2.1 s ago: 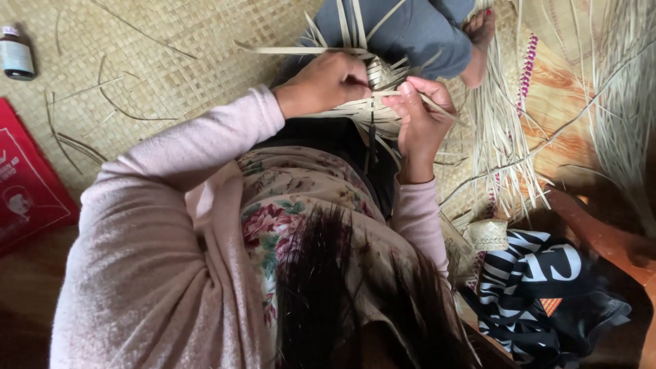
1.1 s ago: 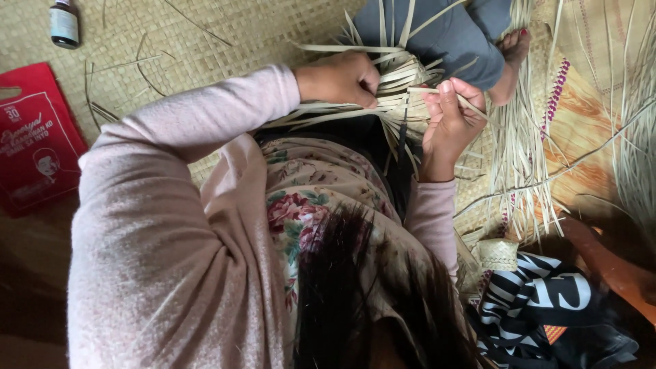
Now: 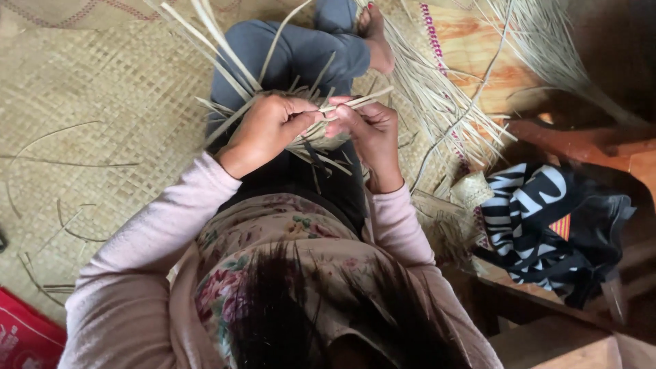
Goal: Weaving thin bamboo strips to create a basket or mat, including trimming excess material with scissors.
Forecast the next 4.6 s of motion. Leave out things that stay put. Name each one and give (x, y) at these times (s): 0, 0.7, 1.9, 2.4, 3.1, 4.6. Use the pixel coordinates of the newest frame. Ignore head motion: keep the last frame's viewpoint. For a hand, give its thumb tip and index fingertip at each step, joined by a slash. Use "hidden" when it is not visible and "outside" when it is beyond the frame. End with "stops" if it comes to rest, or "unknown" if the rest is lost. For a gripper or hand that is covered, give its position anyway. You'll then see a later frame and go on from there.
partly woven bamboo basket with loose strips: (297, 118) (324, 124) (305, 123) (306, 118) stops
black-handled scissors: hidden (375, 173) (425, 176) (425, 178) (424, 176) (410, 173)
left hand: (313, 115)/(322, 111) (342, 116)/(351, 123) (362, 138)/(361, 150) (359, 141)/(355, 153) (358, 145)/(353, 155) (370, 135)/(370, 128)
right hand: (342, 108)/(340, 103) (380, 196)/(387, 183) (421, 204)/(417, 161) (424, 194)/(418, 165) (426, 201)/(424, 172) (412, 201)/(408, 171)

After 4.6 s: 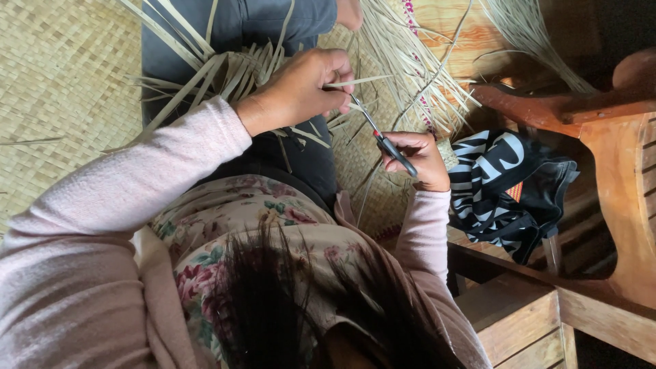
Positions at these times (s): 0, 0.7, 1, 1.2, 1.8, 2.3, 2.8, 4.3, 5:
partly woven bamboo basket with loose strips: (261, 77) (258, 76) (256, 74) (245, 67) (203, 89) (206, 80) (189, 82) (226, 75) (251, 79)
black-handled scissors: (382, 139) (379, 141) (380, 140) (382, 126) (344, 138) (301, 183) (301, 183) (344, 146) (390, 114)
left hand: (343, 101)/(344, 93) (338, 107)/(343, 89) (337, 106)/(342, 89) (331, 94)/(341, 76) (181, 103)/(193, 99) (156, 51)/(164, 24) (152, 56)/(157, 36) outside/(264, 4) (307, 49)/(311, 51)
right hand: (385, 170)/(381, 137) (386, 168)/(381, 138) (385, 166)/(381, 136) (381, 155)/(380, 126) (343, 149)/(339, 137) (239, 112)/(213, 100) (196, 125)/(198, 119) (351, 148)/(352, 144) (386, 146)/(379, 135)

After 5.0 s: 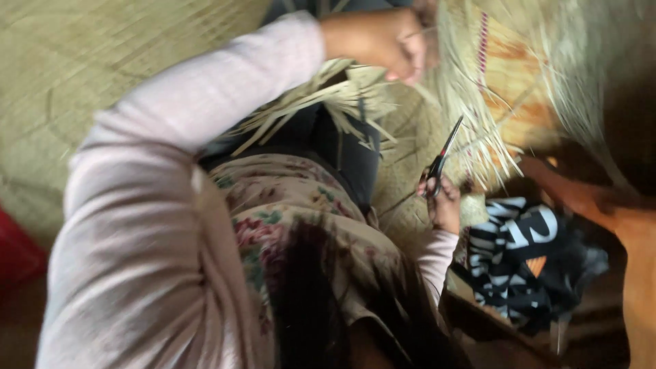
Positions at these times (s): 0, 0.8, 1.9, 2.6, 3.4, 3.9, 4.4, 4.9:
partly woven bamboo basket with loose strips: (354, 90) (356, 108) (349, 106) (346, 106) (338, 78) (317, 69) (319, 72) (311, 69)
black-handled scissors: (440, 160) (428, 162) (424, 161) (422, 165) (376, 178) (376, 178) (379, 180) (380, 182)
left hand: (409, 81)/(412, 84) (407, 112)/(415, 111) (409, 115)/(413, 113) (406, 118)/(408, 116) (321, 39)/(335, 39) (307, 40)/(328, 47) (291, 56)/(314, 57) (323, 60)/(335, 62)
right hand: (429, 187)/(424, 175) (420, 195)/(421, 165) (415, 191)/(419, 166) (415, 187)/(417, 170) (403, 159)/(400, 153) (314, 96)/(312, 91) (331, 80)/(333, 86) (331, 82)/(334, 69)

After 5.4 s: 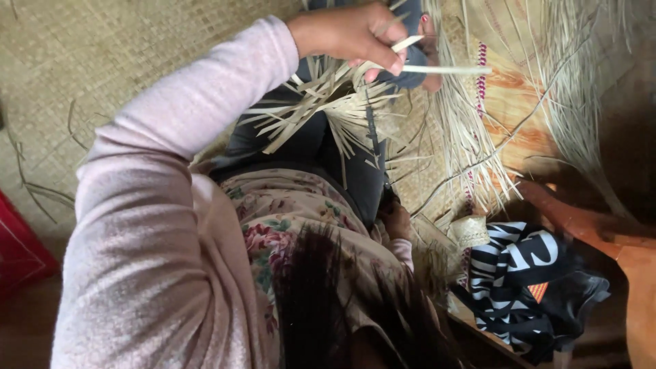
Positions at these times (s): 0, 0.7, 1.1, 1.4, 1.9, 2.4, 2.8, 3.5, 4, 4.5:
partly woven bamboo basket with loose strips: (348, 100) (357, 97) (364, 110) (364, 122) (362, 124) (358, 123) (357, 107) (332, 86) (323, 94) (357, 106)
black-handled scissors: (388, 195) (392, 204) (435, 192) (440, 183) (438, 187) (436, 188) (435, 170) (392, 196) stops
left hand: (394, 71)/(392, 70) (395, 84)/(393, 82) (398, 108)/(399, 109) (404, 126)/(404, 131) (402, 133)/(398, 136) (399, 139)/(395, 139) (397, 98)/(401, 95) (361, 47)/(362, 53) (347, 68)/(349, 63) (373, 97)/(375, 96)
right hand: (379, 212)/(389, 204) (394, 214)/(392, 211) (430, 215)/(431, 188) (434, 211)/(435, 185) (437, 207)/(434, 191) (434, 209)/(434, 194) (435, 189)/(433, 181) (347, 117)/(343, 105) (333, 110)/(332, 106) (398, 102)/(383, 89)

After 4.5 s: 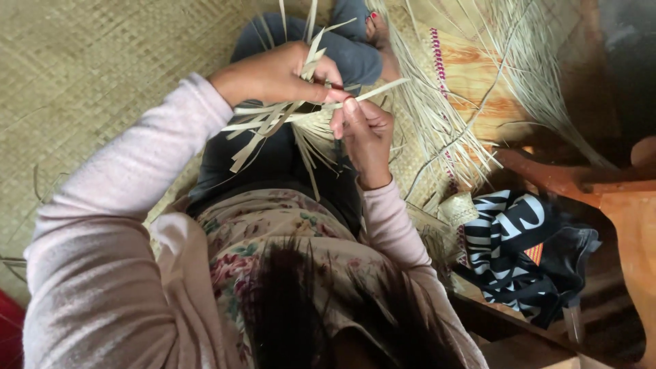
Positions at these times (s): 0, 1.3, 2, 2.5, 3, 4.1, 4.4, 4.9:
partly woven bamboo basket with loose strips: (313, 113) (314, 111) (313, 113) (306, 111) (303, 112) (299, 111) (303, 106) (305, 104)
left hand: (327, 102)/(329, 101) (275, 124)/(291, 116) (280, 140)/(281, 142) (277, 131)/(279, 130) (276, 130)/(281, 130) (285, 125)/(289, 119) (290, 116)/(281, 122) (284, 120)/(278, 115)
right hand: (351, 103)/(334, 93) (310, 151)/(320, 149) (308, 155)/(313, 145) (298, 150)/(306, 145) (296, 149)/(305, 145) (293, 149)/(298, 148) (291, 145)/(297, 145) (300, 146)/(304, 132)

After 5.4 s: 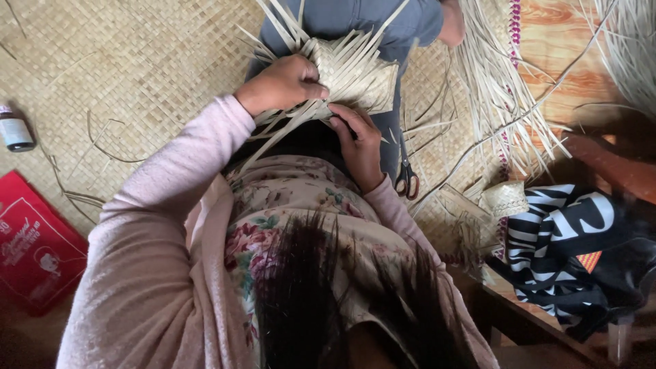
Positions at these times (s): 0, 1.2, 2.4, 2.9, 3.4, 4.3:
left hand: (321, 95)/(312, 93) (322, 91)/(318, 91) (322, 73)/(312, 67) (327, 84)/(319, 94) (326, 90)/(326, 80) (324, 90)/(325, 75)
right hand: (332, 123)/(331, 107) (341, 138)/(329, 110) (381, 167)/(376, 153) (348, 138)/(337, 114) (348, 129)/(337, 102) (343, 126)/(330, 98)

